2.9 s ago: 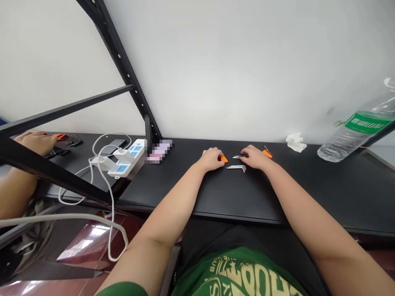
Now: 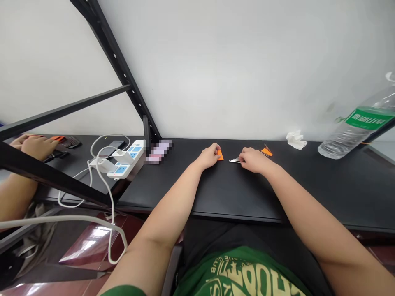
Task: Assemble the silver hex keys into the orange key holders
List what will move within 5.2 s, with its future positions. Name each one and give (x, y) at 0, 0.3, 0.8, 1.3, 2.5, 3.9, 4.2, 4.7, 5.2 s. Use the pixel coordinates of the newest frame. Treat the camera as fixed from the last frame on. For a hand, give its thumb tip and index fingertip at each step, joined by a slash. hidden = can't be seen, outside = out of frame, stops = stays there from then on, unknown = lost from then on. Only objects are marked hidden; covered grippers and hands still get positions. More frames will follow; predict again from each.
orange hex key holder: (220, 155) (222, 153) (222, 151) (226, 151) (224, 154) stops
large silver hex key: (236, 161) (234, 162) (232, 155) (231, 156) (227, 159) (228, 161) (228, 162) (231, 164) (229, 161)
left hand: (219, 156)/(220, 150) (220, 154)/(222, 153) (221, 152)/(223, 150) (227, 154)/(228, 151) (227, 161)/(228, 152) (227, 163)/(227, 157) (229, 165)/(228, 159) (231, 166)/(229, 162) (225, 164)/(227, 155)
right hand: (243, 162)/(242, 164) (242, 161)/(241, 162) (239, 155)/(233, 156) (233, 158)/(232, 158) (245, 162)/(243, 163) (240, 156)/(237, 159) (238, 157)/(235, 160) (235, 162)/(231, 160) (246, 160)/(246, 163)

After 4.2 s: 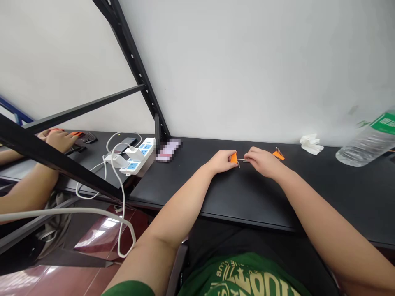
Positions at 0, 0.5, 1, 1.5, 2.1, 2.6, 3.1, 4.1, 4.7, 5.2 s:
silver hex key: hidden hidden (249, 161) (242, 157) (242, 161) (244, 160) (244, 158) (243, 160) hidden hidden
left hand: (238, 166)/(237, 160) (240, 167)/(238, 163) (234, 165)/(236, 156) (236, 166)/(238, 159) (239, 167)/(241, 160) (242, 167)/(243, 159) (241, 166)/(241, 155) (240, 165)/(241, 159) (238, 160)/(238, 150) (235, 165)/(238, 156)
right hand: (248, 159)/(245, 162) (244, 164)/(240, 162) (255, 162)/(255, 165) (249, 162)/(244, 160) (250, 164)/(241, 165) (250, 161)/(243, 162) (250, 158)/(244, 162) (246, 161)/(239, 157) (252, 161)/(250, 162) (252, 165)/(251, 163)

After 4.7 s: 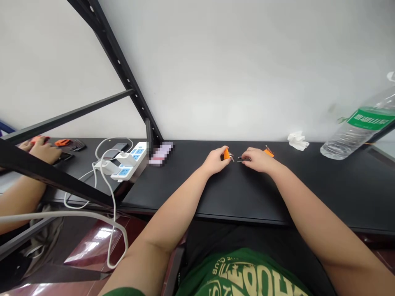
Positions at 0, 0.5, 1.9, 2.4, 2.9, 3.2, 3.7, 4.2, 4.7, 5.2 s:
orange hex key holder: (226, 154) (227, 158) (229, 158) (228, 159) (232, 160) (230, 161) (230, 160) (229, 158) (229, 160) (230, 162)
silver hex key: hidden hidden hidden hidden hidden (243, 157) (240, 157) (239, 158) (236, 157) (234, 161)
left hand: (230, 160)/(230, 151) (228, 165)/(230, 157) (230, 165)/(232, 159) (230, 166)/(231, 162) (234, 165)/(235, 161) (233, 167)/(235, 158) (232, 167)/(234, 158) (229, 165)/(233, 156) (230, 166)/(234, 157) (230, 167)/(233, 163)
right hand: (244, 161)/(242, 161) (244, 164)/(243, 163) (240, 156)/(235, 158) (238, 158)/(233, 159) (234, 155)/(237, 159) (248, 159)/(247, 160) (246, 159)/(246, 159) (245, 163)/(244, 163) (241, 157)/(239, 160) (236, 160)/(234, 163)

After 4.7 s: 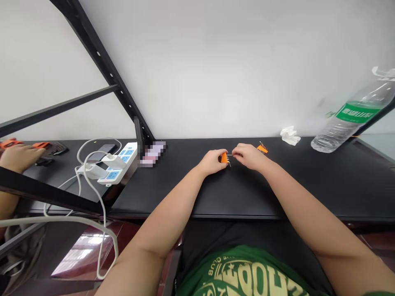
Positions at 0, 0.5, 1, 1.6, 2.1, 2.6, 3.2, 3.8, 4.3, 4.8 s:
small silver hex key: hidden hidden (237, 153) (238, 155) (232, 153) (229, 153) (229, 156) hidden hidden hidden
small silver hex key: hidden hidden hidden hidden hidden hidden hidden (238, 156) (236, 156) (230, 154)
right hand: (236, 155)/(234, 158) (231, 158)/(229, 161) (240, 154)/(237, 152) (243, 157)/(243, 159) (237, 155)/(235, 156) (235, 154)/(231, 156) (229, 154)/(227, 156) (240, 155)/(239, 153) (240, 160)/(239, 159) (234, 155)/(228, 156)

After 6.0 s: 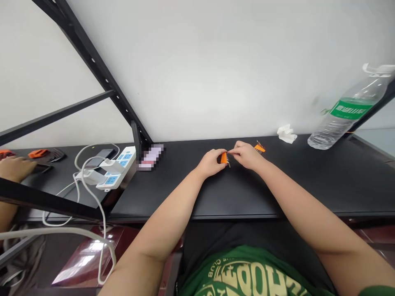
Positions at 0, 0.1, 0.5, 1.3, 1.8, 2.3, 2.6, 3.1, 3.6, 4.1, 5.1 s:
orange hex key holder: (224, 159) (224, 159) (226, 161) (222, 158) (211, 155) (207, 151) stops
orange hex key holder: (260, 148) (260, 148) (260, 148) (260, 148) (242, 157) (226, 164) stops
bunch of dark metal hex keys: (256, 153) (256, 153) (256, 153) (250, 155) (246, 156) (233, 160) (225, 163) (224, 160) (225, 160) (226, 160) (228, 160)
left hand: (225, 164)/(227, 153) (226, 165)/(228, 153) (226, 166)/(229, 158) (225, 163)/(225, 152) (212, 158)/(211, 148) (224, 163)/(221, 165) (227, 167)/(222, 162) stops
right hand: (233, 154)/(227, 155) (234, 154)/(228, 155) (230, 156)/(227, 158) (233, 150)/(235, 151) (245, 152)/(245, 152) (228, 162)/(229, 163) (229, 161)/(232, 163) (225, 158)/(230, 161) (228, 159)/(229, 161) (228, 157)/(229, 160) (232, 158)/(233, 161)

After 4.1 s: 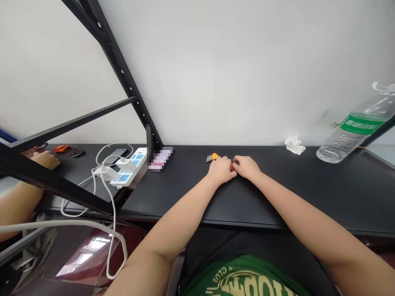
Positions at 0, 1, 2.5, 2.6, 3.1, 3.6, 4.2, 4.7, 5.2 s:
bunch of dark metal hex keys: (233, 166) (235, 166) (235, 167) (236, 167) (236, 166) (237, 166) (237, 165) (244, 165) hidden
right hand: (235, 164)/(236, 166) (239, 164)/(240, 167) (237, 168)/(235, 164) (237, 168)/(235, 164) (237, 170)/(235, 165) (237, 170)/(236, 165) (241, 168)/(241, 164) (248, 164)/(249, 161) (233, 159)/(232, 160)

